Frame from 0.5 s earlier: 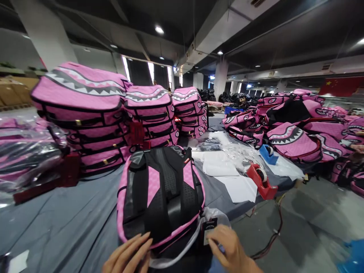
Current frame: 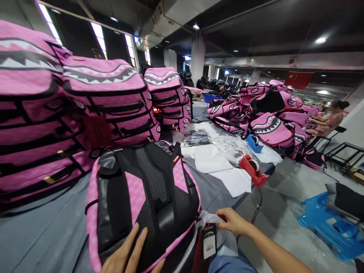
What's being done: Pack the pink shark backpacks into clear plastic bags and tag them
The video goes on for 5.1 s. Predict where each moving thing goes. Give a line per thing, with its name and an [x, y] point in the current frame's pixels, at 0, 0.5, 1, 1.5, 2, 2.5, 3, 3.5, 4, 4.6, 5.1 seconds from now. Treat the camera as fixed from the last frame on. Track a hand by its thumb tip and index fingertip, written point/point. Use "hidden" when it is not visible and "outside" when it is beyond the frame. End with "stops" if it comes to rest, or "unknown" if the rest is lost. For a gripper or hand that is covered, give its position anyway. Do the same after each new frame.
pink shark backpack with black back panel: [145, 203] [147, 200] [160, 194] [157, 189] [158, 187] [162, 193] [156, 195] [153, 199] [162, 213] [157, 206] [155, 203]
right hand: [218, 230]/[217, 228] [175, 215]/[166, 197] [186, 179]/[182, 175] [183, 148]/[184, 150] [190, 149]/[193, 151] [171, 142]/[173, 137] [158, 164]/[157, 151] [161, 172]/[156, 161] [161, 177]/[164, 171] [152, 165]/[150, 166] [132, 171]/[134, 172]

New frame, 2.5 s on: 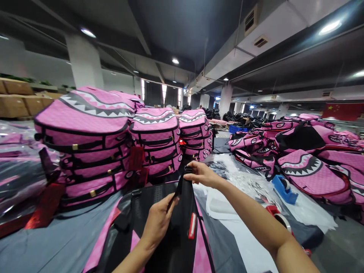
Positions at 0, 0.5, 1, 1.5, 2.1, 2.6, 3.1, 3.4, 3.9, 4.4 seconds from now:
pink shark backpack with black back panel: [156, 239] [157, 235] [152, 240] [156, 265] [154, 251] [154, 246] [152, 244] [154, 240] [154, 252] [145, 253]
left hand: [181, 198]/[183, 197] [143, 242]/[144, 234] [139, 214]/[136, 204] [147, 216]/[143, 215] [170, 219]/[164, 206] [170, 222]/[166, 210] [168, 222]/[165, 210] [170, 220]/[169, 207] [163, 218]/[159, 207] [166, 242]/[169, 242]
right hand: [179, 178]/[184, 172] [168, 196]/[171, 182] [169, 206]/[168, 193] [168, 212]/[173, 205] [164, 196]/[162, 196] [146, 199]/[148, 200] [134, 207]/[134, 204] [134, 207]/[134, 209] [133, 213]/[134, 200] [153, 259]/[153, 241]

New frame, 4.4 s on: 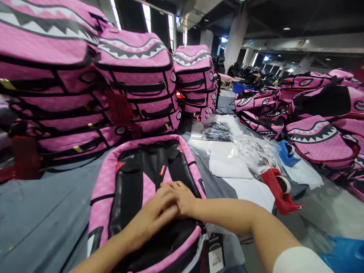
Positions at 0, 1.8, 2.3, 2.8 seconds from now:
pink shark backpack with black back panel: [151, 205] [162, 192] hidden hidden
clear plastic bag of white tags: [250, 152] [250, 152] [237, 151] [246, 151]
left hand: [171, 199]/[173, 197] [174, 191]/[173, 175] unknown
right hand: [159, 206]/[157, 192] [180, 177]/[178, 165] [201, 143]/[204, 143] [211, 130]/[213, 132]

